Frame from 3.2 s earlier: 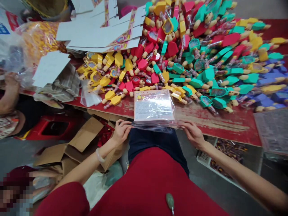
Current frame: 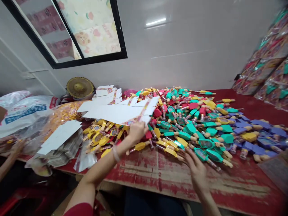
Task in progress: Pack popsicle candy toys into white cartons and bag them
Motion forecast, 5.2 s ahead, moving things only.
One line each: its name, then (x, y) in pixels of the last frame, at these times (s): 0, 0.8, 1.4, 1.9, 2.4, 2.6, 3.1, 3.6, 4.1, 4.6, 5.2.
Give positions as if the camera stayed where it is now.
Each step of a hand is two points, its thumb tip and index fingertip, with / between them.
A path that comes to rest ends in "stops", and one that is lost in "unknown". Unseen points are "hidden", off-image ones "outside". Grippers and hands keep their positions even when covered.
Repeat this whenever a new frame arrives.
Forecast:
white printed display carton: (124, 113) (148, 130) (140, 147) (145, 146) (158, 136) (156, 135) (160, 140) (158, 141) (157, 140) (155, 132) (148, 127)
left hand: (153, 125)/(151, 125) (170, 150)/(174, 141) (157, 164)/(160, 163) (168, 158)/(170, 146) (126, 171)/(125, 147) (134, 149)/(125, 124) (152, 138)/(140, 123) (150, 147)/(140, 131) (151, 141)/(137, 128) (163, 173)/(161, 147) (172, 167)/(171, 156)
right hand: (193, 152)/(192, 148) (195, 160)/(184, 146) (172, 148)/(169, 141) (194, 159)/(186, 130) (182, 142)/(190, 129) (183, 141)/(191, 126) (182, 138)/(194, 126) (183, 149)/(189, 131) (180, 144)/(189, 132) (183, 157)/(182, 144) (188, 166)/(186, 164)

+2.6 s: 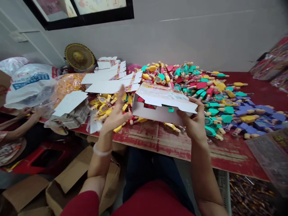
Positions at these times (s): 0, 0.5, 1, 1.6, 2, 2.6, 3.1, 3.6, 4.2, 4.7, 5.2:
white printed display carton: (162, 103) (166, 104) (164, 106) (163, 106) (161, 99) (152, 102) (153, 98) stops
brown cardboard insert: (70, 103) (70, 103) (70, 103) (70, 103) (70, 103) (70, 103) (70, 103) (73, 104) (150, 137) (156, 143) (158, 144)
left hand: (142, 111)/(133, 88) (158, 104)/(148, 90) (155, 112)/(146, 99) (156, 107)/(144, 95) (167, 128)/(167, 112) (170, 137)/(170, 129) (103, 111)/(102, 108) (78, 116)/(81, 117) (155, 142)/(151, 140) (162, 144)/(164, 152) (164, 146)/(165, 154)
right hand: (186, 110)/(197, 99) (186, 107)/(200, 98) (186, 116)/(194, 102) (183, 112)/(194, 103) (183, 125)/(184, 117) (185, 135)/(184, 134) (186, 141)/(186, 141) (176, 137)/(176, 136) (161, 135)/(166, 129) (166, 133)/(161, 136) (168, 135)/(163, 137)

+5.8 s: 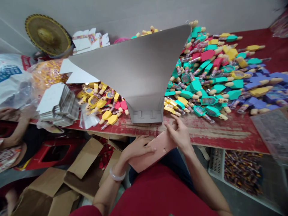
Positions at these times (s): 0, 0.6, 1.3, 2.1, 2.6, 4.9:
brown cardboard insert: (152, 151) (150, 135) (146, 119) (146, 117) (151, 115) hidden
left hand: (164, 148)/(165, 145) (151, 136)/(153, 134) (144, 124)/(139, 111) (139, 112)/(135, 110) (154, 114)/(155, 111) unknown
right hand: (174, 122)/(178, 115) (177, 117)/(175, 113) (176, 114)/(171, 109) (169, 108)/(174, 109) (168, 107)/(169, 106) (141, 107)/(139, 101)

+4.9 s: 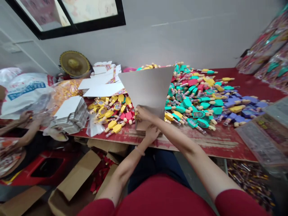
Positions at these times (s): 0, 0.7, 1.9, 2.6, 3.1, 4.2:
white printed display carton: hidden (152, 102) (151, 103) (148, 104) (148, 104) (172, 105)
yellow popsicle toy: (137, 115) (141, 115) hidden (140, 121) (140, 120) (157, 113)
yellow popsicle toy: hidden (172, 121) hidden (142, 125) (142, 125) (157, 118)
yellow popsicle toy: hidden hidden hidden (169, 122) (173, 125) (158, 123)
right hand: (146, 117)/(145, 112) (174, 125)/(175, 122) unknown

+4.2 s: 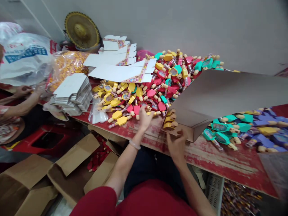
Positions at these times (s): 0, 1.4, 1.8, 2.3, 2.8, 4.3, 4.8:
white printed display carton: (198, 108) (209, 99) (209, 99) (209, 99) (209, 99) (209, 99) (209, 91)
red popsicle toy: hidden (183, 120) (180, 118) (177, 116) (179, 118) (184, 111) (184, 111)
red popsicle toy: hidden (140, 129) (163, 145) (170, 144) (174, 140) (190, 119) (185, 118)
red popsicle toy: hidden (148, 135) (169, 150) (174, 152) (173, 152) (184, 124) (183, 117)
left hand: (163, 109)/(157, 104) (153, 140)/(149, 136) (172, 159)/(167, 151) (179, 158)/(174, 151) (183, 150)/(177, 149) (193, 131)/(193, 129) (185, 110)/(179, 99)
right hand: (173, 131)/(183, 126) (199, 131)/(189, 123) (188, 121)/(187, 123) (188, 119)/(184, 118) (192, 129)/(187, 117) (200, 127)/(198, 123) (195, 125)/(195, 121)

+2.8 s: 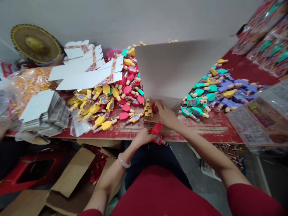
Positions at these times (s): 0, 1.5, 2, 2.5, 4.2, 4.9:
white printed display carton: (166, 87) (166, 87) (166, 77) (164, 77) (167, 81) (167, 81)
red popsicle toy: (155, 109) (157, 101) stops
red popsicle toy: (157, 129) (168, 106) (165, 106) (165, 104) (165, 101) (165, 101)
red popsicle toy: (158, 140) (161, 112) (157, 106) stops
red popsicle toy: (126, 108) (126, 108) (126, 108) (126, 108) (166, 116) (164, 107)
red popsicle toy: (124, 116) (124, 116) (124, 116) (124, 116) (157, 124) (156, 121)
left hand: (166, 135)/(162, 136) (170, 115)/(170, 114) (159, 99)/(152, 91) (159, 98)/(152, 93) (161, 130)/(165, 130) (163, 132)/(167, 132)
right hand: (168, 115)/(162, 105) (178, 110)/(176, 108) (174, 110)/(173, 106) (175, 108)/(172, 98) (178, 118)/(177, 117) (174, 110)/(172, 109)

